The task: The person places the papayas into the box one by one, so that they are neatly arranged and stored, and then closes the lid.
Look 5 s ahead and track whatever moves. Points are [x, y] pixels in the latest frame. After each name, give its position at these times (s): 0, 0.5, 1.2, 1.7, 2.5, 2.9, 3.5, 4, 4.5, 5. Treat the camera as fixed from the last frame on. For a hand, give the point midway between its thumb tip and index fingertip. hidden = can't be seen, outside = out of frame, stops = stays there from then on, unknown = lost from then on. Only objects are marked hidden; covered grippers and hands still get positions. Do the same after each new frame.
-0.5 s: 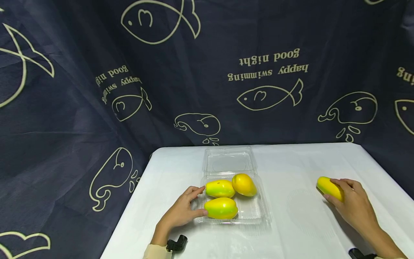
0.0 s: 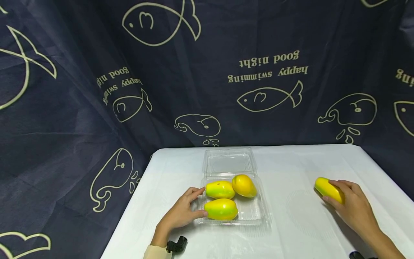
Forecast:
yellow-green papaya: [329, 189] [322, 184] [307, 178] [299, 177] [280, 176] [271, 178] [258, 186] [250, 196] [246, 202] [247, 203]
right hand: [330, 191] [323, 185] [307, 182] [298, 181] [280, 178] [270, 178] [257, 186] [250, 196] [244, 205] [246, 206]

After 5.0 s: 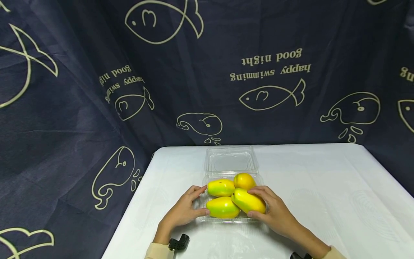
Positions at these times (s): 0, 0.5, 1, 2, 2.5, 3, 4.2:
right hand: [248, 204] [249, 205] [250, 206] [250, 200] [252, 177] [256, 164] [256, 166]

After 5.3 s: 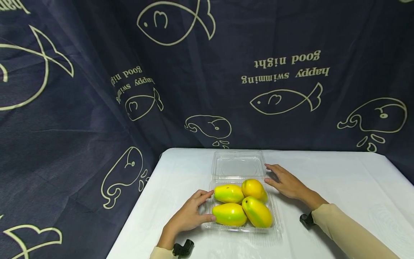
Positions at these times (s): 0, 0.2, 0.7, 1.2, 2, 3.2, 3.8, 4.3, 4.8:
clear plastic clamshell box lid: [239, 165] [239, 165] [238, 164] [239, 158] [238, 155] [239, 155] [239, 157] [238, 160] [240, 169]
right hand: [266, 173] [266, 173] [266, 173] [265, 172] [265, 171] [269, 171] [270, 177] [273, 181] [279, 185]

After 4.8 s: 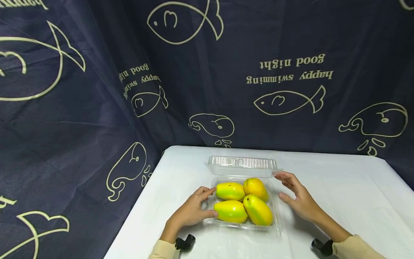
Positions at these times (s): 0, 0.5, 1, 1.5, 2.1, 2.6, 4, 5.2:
clear plastic clamshell box lid: [243, 166] [243, 170] [243, 175] [243, 177] [243, 180] [243, 183] [243, 198] [244, 201]
left hand: [218, 201] [216, 199] [210, 194] [209, 192] [210, 193] [210, 197] [209, 213] [210, 216]
right hand: [280, 184] [280, 187] [279, 191] [278, 197] [278, 201] [281, 206] [283, 220] [280, 226]

